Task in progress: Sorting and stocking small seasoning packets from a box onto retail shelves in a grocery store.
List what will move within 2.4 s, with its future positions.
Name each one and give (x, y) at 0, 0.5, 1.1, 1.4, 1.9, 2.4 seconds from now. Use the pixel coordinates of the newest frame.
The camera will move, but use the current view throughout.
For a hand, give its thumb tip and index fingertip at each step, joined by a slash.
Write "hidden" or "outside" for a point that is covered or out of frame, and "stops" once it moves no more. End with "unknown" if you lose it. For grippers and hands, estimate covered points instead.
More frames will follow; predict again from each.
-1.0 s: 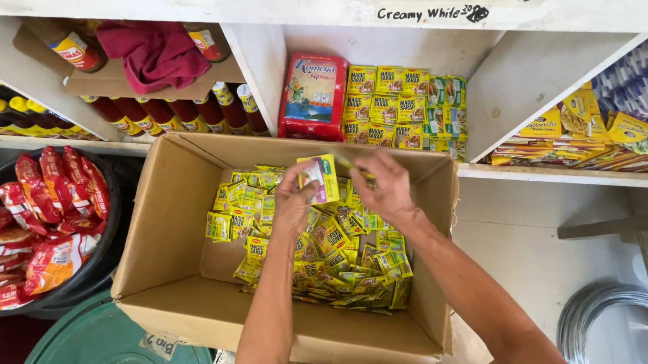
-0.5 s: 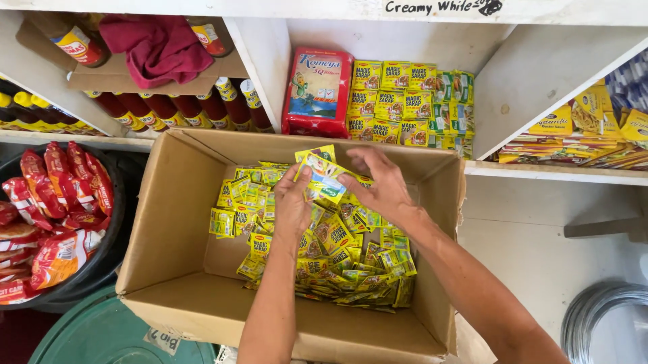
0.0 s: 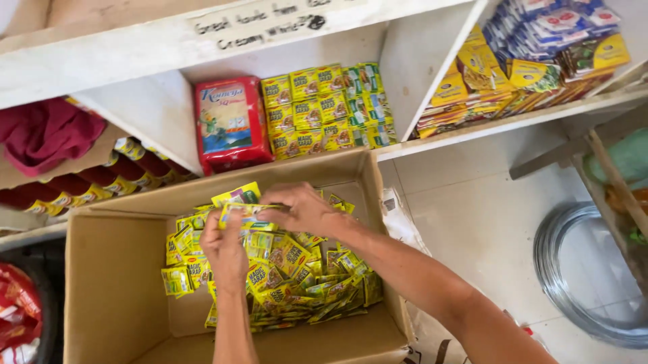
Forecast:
yellow seasoning packet with purple stripe: (237, 199) (272, 181) (326, 115) (325, 121) stops
yellow seasoning packet with blue stripe: (249, 215) (285, 145) (370, 111) (359, 125) (352, 145) (359, 140)
left hand: (238, 215)/(237, 215) (271, 188)/(264, 172) (329, 134)/(323, 108) (330, 137)/(323, 113) stops
right hand: (262, 218)/(264, 208) (302, 153)/(301, 149) (377, 125)/(383, 114) (368, 132)/(374, 118) (358, 130)/(362, 116) (366, 114)/(358, 114)

